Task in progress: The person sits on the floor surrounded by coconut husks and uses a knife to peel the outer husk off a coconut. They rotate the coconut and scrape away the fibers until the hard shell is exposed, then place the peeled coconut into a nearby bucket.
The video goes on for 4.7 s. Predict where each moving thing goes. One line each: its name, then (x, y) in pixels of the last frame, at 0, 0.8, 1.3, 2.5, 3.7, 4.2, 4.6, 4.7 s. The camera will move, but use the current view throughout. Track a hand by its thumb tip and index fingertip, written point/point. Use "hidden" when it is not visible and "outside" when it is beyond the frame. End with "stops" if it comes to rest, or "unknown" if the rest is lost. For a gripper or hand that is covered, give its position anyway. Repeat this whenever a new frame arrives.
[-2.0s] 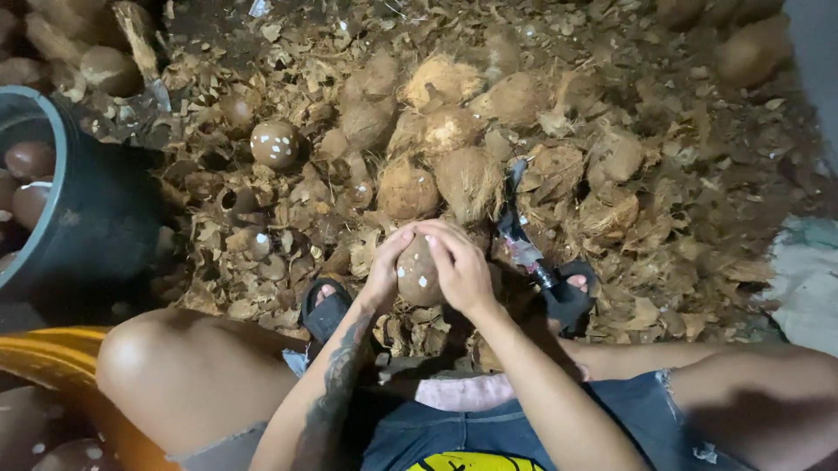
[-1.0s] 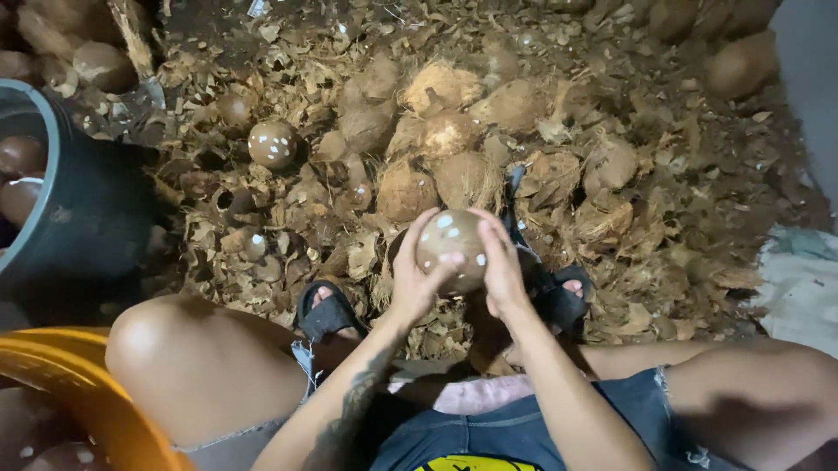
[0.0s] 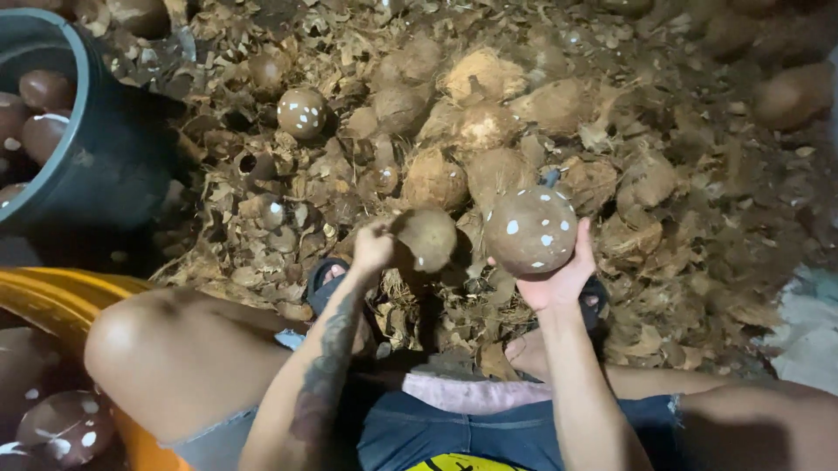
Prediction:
white-spotted shelled coconut: (530, 230) (485, 237) (410, 229) (295, 156) (300, 161) stops
cup-shaped coconut shell piece: (426, 238) (308, 230) (314, 242) stops
left hand: (401, 239)/(407, 227) (313, 219)/(297, 234) (407, 213)/(396, 192) (331, 191)/(320, 177) (372, 204)/(379, 156) (356, 198)/(378, 163) (363, 194)/(379, 151) (367, 194)/(385, 145)
right hand: (585, 216)/(547, 201) (527, 214)/(500, 208) (443, 242)/(441, 217) (437, 268)/(430, 242) (724, 260)/(709, 274) (636, 290)/(635, 300) (692, 274)/(711, 257) (703, 265)/(713, 259)

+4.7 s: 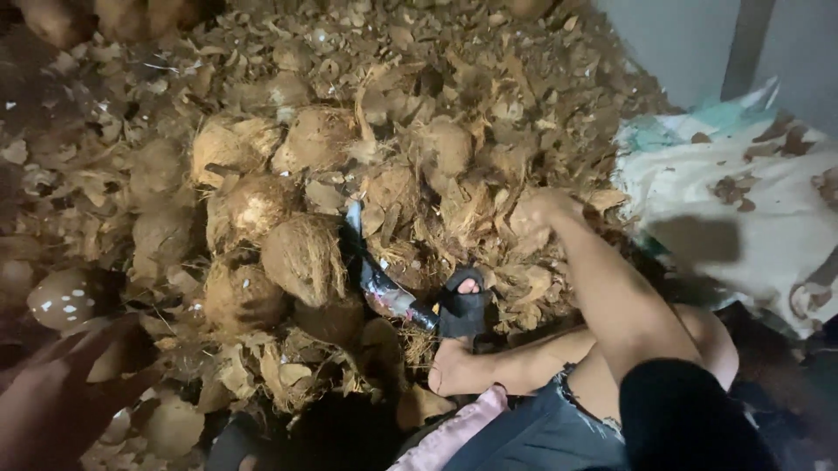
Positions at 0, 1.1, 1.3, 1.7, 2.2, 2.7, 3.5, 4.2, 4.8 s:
tan fibrous coconut: hidden (219, 358) (198, 317) (202, 287) (173, 295) (170, 300) (168, 299) (159, 323) (177, 325)
left hand: (150, 379)/(133, 317) (246, 434)/(182, 284) (251, 369)/(149, 253) (264, 334)/(138, 242) (212, 322)/(107, 265) (222, 339)/(90, 261) (227, 320)/(98, 270) (200, 353)/(97, 277) (213, 356)/(136, 275)
right hand: (525, 202)/(532, 189) (271, 296)/(281, 298) (218, 267)/(208, 248) (226, 228)/(222, 230) (177, 229)/(203, 182) (155, 237)/(168, 201) (186, 272)/(191, 227) (166, 272)/(159, 225) (188, 257)/(201, 251)

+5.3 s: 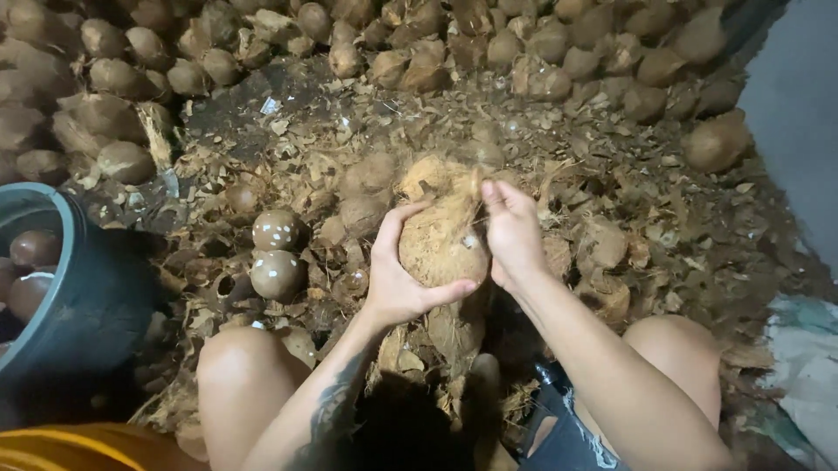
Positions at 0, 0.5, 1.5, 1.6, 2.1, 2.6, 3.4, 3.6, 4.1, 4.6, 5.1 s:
tan fibrous coconut: (443, 249) (438, 255) (436, 245) (415, 242) (379, 240) (443, 285) (449, 272) (446, 270) (418, 261) (414, 248) (436, 269)
thick tuft of husk fiber: (469, 194) (491, 182) (531, 130) (551, 127) (532, 251) hidden hidden hidden hidden hidden hidden
left hand: (471, 287)/(426, 200) (449, 267)/(426, 204) (401, 222)/(414, 195) (374, 213)/(392, 191) (348, 214)/(359, 194) (438, 276)/(439, 239) (465, 307)/(439, 227) (454, 311)/(437, 224) (423, 289)/(408, 217) (437, 257)/(396, 213) (458, 292)/(431, 227)
right hand: (486, 185)/(473, 198) (510, 179)/(487, 183) (526, 161)/(512, 171) (542, 163)/(530, 168) (532, 264)/(537, 259) (427, 260)/(421, 245) (516, 192)/(500, 206) (555, 171)/(540, 184) (501, 258)/(515, 262) (430, 236)/(442, 217) (445, 216)/(437, 223)

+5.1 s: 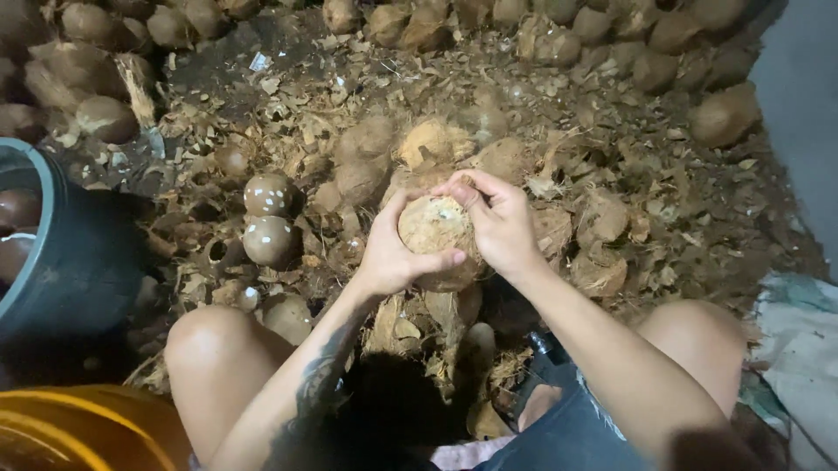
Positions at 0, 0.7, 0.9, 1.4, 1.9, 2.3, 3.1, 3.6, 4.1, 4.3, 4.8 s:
tan fibrous coconut: (440, 239) (434, 228) (418, 224) (430, 218) (434, 217) (440, 226) (426, 214) (447, 224) (458, 228) (419, 231) (372, 224)
thin strip of husk fiber: hidden hidden hidden hidden hidden hidden hidden (500, 100) (524, 91) (566, 135) hidden
left hand: (462, 264)/(435, 195) (446, 263)/(420, 183) (433, 251)/(402, 175) (455, 249)/(417, 172) (459, 246)/(417, 175) (465, 242)/(429, 177) (431, 207)/(405, 166) (460, 226)/(431, 176) (453, 242)/(444, 170) (401, 232)/(405, 169) (342, 181)/(350, 190)
right hand: (452, 183)/(442, 191) (530, 173)/(519, 180) (523, 240)/(523, 240) (443, 202)/(448, 180) (466, 173)/(469, 176) (456, 186)/(467, 202) (447, 165)/(444, 159) (514, 131)/(500, 142) (551, 118)/(541, 121) (577, 151)/(576, 147) (500, 234)/(494, 224)

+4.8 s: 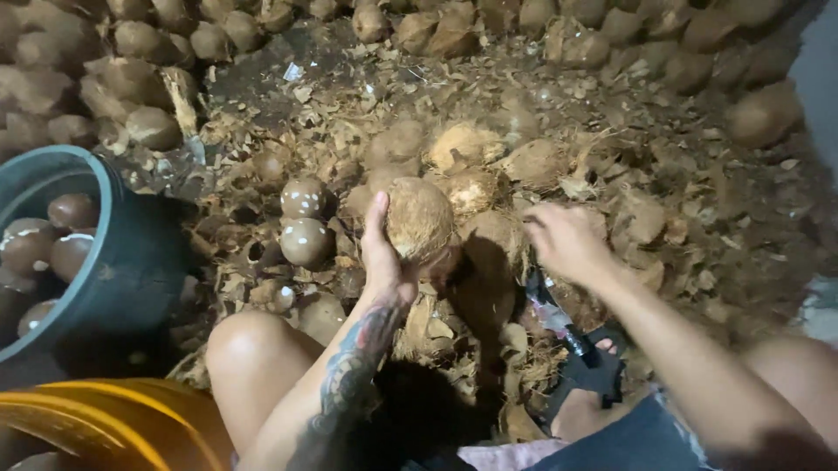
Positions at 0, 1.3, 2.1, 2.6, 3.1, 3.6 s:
tan fibrous coconut: (412, 222) (418, 330) (420, 329) (422, 326) stops
curved knife with taped handle: (547, 309) (601, 273) (499, 365) (485, 367) stops
left hand: (388, 179)/(388, 191) (408, 309)/(401, 312) (411, 301)/(400, 304) (409, 303)/(405, 304) (419, 309)/(405, 302) (414, 310)/(405, 306)
right hand: (533, 234)/(527, 223) (595, 343)/(597, 311) (504, 383)/(495, 408) (489, 386)/(493, 418) (505, 377)/(498, 415) (503, 388)/(497, 425)

